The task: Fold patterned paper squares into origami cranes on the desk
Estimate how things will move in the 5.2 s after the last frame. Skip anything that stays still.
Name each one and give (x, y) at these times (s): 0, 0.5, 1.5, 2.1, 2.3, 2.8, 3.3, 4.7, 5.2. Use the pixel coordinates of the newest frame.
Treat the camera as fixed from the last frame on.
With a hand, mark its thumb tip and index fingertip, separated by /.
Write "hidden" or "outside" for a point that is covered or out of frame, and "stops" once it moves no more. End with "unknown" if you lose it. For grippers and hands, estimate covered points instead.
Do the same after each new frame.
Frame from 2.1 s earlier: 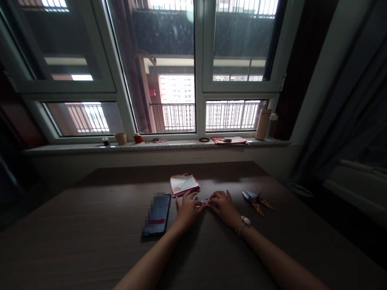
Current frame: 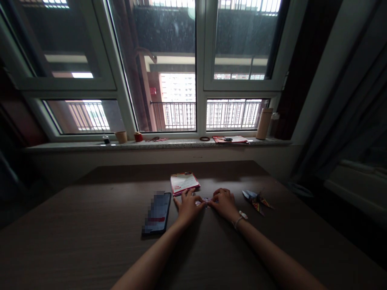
right hand: (208, 200)/(211, 204) (209, 200)/(211, 203) (213, 204)/(210, 201) (208, 202)/(211, 201) (208, 203)/(210, 201) (213, 205)/(210, 200) (215, 204)/(210, 199) (213, 205)/(207, 201) (212, 206)/(208, 204)

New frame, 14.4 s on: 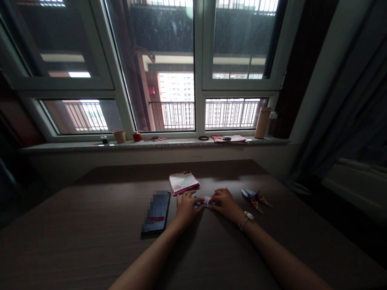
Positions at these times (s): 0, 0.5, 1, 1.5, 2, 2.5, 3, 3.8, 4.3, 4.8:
right hand: (210, 206)/(209, 205) (209, 201)/(209, 203) (209, 199)/(212, 202) (209, 199)/(211, 203) (209, 200)/(212, 203) (208, 197)/(211, 204) (208, 198)/(211, 204) (210, 198)/(211, 204) (208, 201)/(212, 202) (211, 202)/(211, 200)

